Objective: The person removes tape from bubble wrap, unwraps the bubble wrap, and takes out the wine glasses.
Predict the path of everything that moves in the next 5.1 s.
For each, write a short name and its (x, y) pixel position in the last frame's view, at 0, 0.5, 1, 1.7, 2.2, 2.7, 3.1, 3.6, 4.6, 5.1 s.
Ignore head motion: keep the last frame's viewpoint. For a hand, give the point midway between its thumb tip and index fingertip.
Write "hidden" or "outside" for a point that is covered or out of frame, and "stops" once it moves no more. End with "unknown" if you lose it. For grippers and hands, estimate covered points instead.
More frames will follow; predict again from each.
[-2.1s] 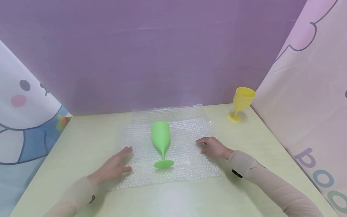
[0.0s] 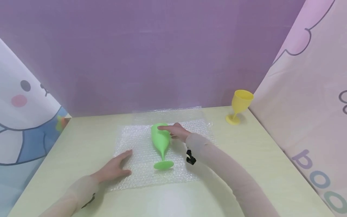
green plastic wine glass: (162, 144) (161, 143) (160, 144) (162, 143) (164, 141) (179, 133) (196, 133) (209, 132) (233, 123) (243, 120)
right hand: (163, 129) (157, 132) (156, 133) (157, 132) (160, 129) (174, 122) (192, 120) (207, 118) (235, 110) (246, 109)

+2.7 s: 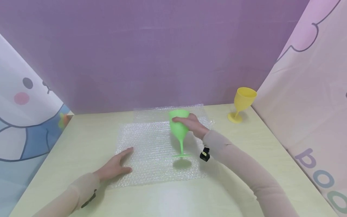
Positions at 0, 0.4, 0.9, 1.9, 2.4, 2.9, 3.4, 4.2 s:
green plastic wine glass: (180, 131) (197, 131) (210, 130) (235, 122) (245, 118) (246, 119) (246, 118) hidden
right hand: (175, 121) (193, 118) (209, 117) (238, 109) (249, 107) stops

